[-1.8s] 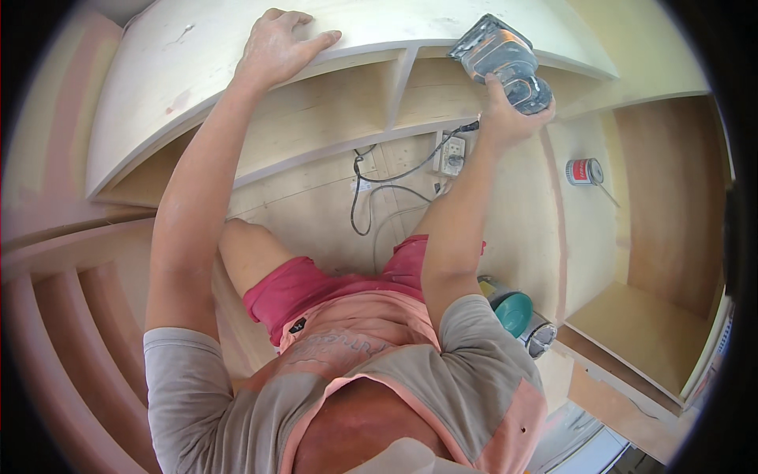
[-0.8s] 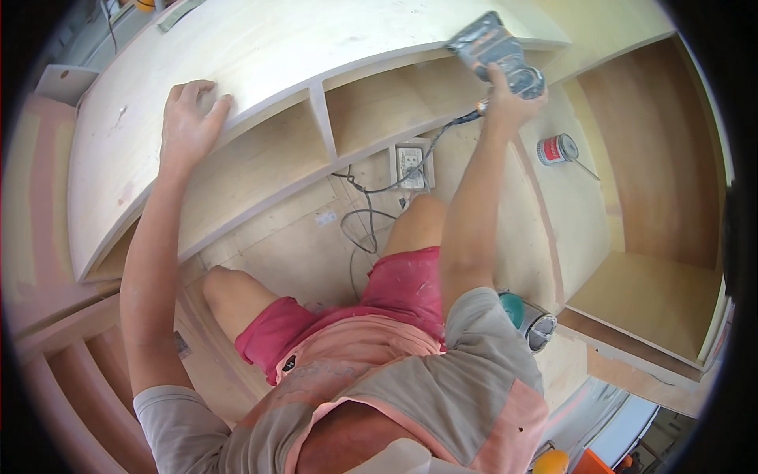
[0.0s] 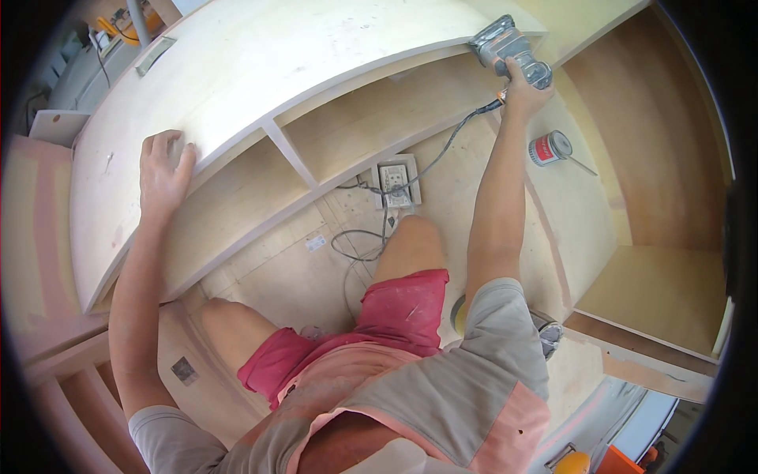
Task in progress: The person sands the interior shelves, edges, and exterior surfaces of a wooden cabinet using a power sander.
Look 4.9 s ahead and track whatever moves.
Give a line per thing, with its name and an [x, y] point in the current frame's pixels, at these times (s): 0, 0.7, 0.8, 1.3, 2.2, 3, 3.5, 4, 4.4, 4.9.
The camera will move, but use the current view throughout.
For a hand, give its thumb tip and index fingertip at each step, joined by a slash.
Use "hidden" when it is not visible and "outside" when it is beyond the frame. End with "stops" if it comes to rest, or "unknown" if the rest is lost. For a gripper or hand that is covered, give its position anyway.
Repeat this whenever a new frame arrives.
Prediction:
grey and orange power sander: [510, 52] [465, 61] [487, 57] [513, 45] [396, 97] [478, 66] [502, 55] [496, 56] [506, 52] [499, 54]
left hand: [187, 149]/[175, 135] [181, 152]/[172, 138] [178, 155]/[169, 140] [178, 150]/[167, 138] [181, 145]/[168, 135] [201, 170]/[176, 129] [178, 171]/[160, 126] [179, 169]/[159, 124] [175, 171]/[154, 127] [173, 169]/[151, 127]
right hand: [502, 59]/[538, 72] [450, 78]/[512, 74] [477, 68]/[528, 75] [510, 55]/[546, 64] [387, 116]/[445, 104] [469, 85]/[510, 74] [501, 62]/[534, 62] [495, 64]/[529, 67] [504, 63]/[536, 61] [497, 64]/[526, 67]

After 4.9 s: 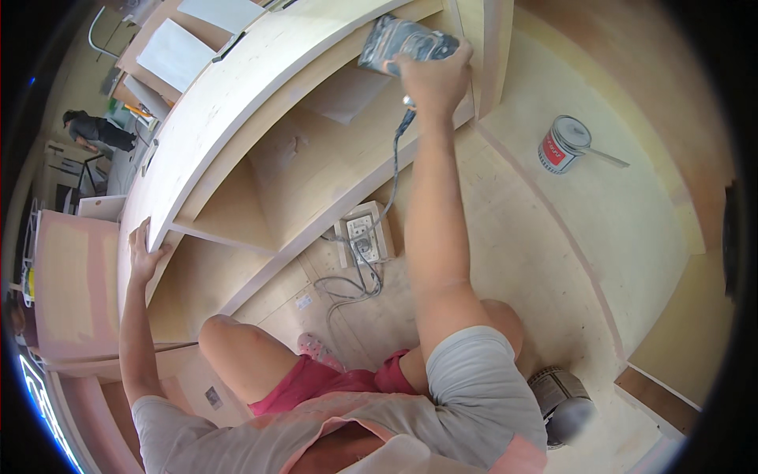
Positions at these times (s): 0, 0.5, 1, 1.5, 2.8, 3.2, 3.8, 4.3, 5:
grey and orange power sander: [404, 46] [421, 34] [407, 46] [405, 144] [362, 167] [422, 159] [400, 179] [405, 181] [414, 168]
right hand: [403, 59]/[458, 43] [419, 46]/[472, 39] [416, 54]/[469, 34] [402, 138]/[414, 99] [359, 183]/[384, 148] [424, 169]/[455, 170] [399, 195]/[431, 181] [397, 196]/[434, 182] [406, 183]/[443, 169]

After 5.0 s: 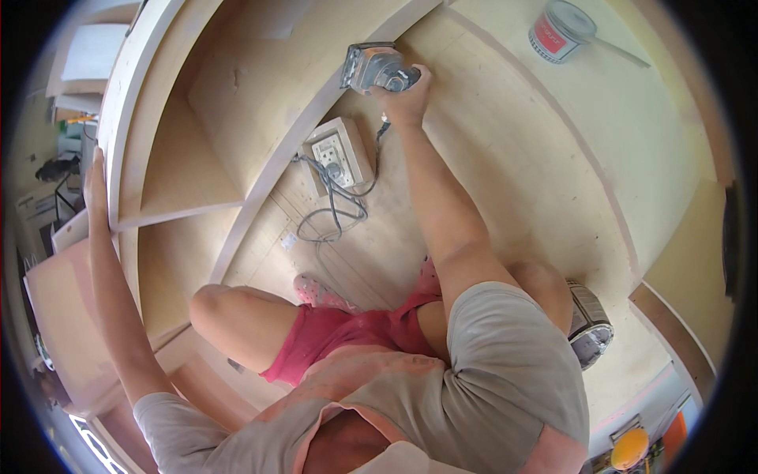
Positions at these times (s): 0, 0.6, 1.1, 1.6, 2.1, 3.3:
grey and orange power sander: [378, 70] [431, 20] [428, 4] outside outside outside
right hand: [371, 88]/[414, 67] [426, 39]/[464, 19] [430, 27]/[462, 0] [430, 16]/outside outside outside

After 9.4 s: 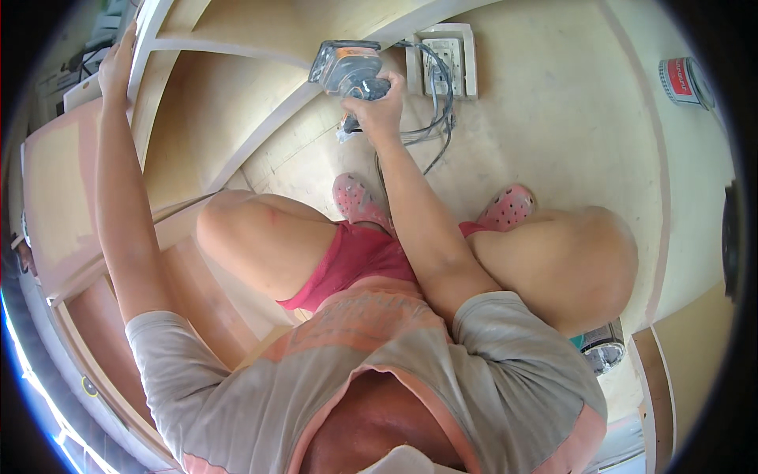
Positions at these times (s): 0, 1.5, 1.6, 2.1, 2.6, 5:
grey and orange power sander: [348, 71] [342, 83] [354, 66] [419, 16] [520, 9] [495, 10]
right hand: [344, 98]/[379, 74] [338, 111]/[367, 86] [350, 94]/[382, 75] [423, 32]/[458, 26] [534, 28]/[536, 23] [519, 32]/[514, 16]

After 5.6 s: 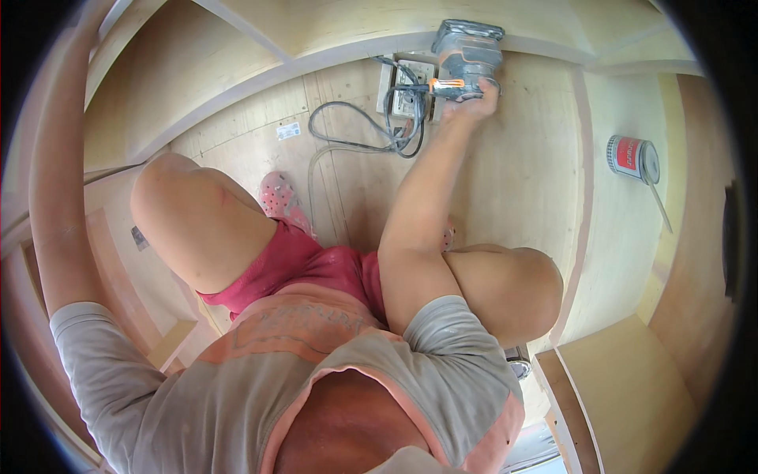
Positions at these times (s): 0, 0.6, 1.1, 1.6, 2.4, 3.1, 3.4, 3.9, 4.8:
grey and orange power sander: [467, 56] [473, 56] [462, 52] [474, 51] [427, 45] [532, 58] [484, 46] [523, 51] [553, 5]
right hand: [481, 81]/[480, 66] [488, 80]/[486, 69] [477, 80]/[475, 65] [482, 73]/[496, 72] [437, 69]/[460, 71] [550, 75]/[546, 71] [490, 63]/[510, 69] [528, 66]/[544, 77] [548, 14]/[565, 9]

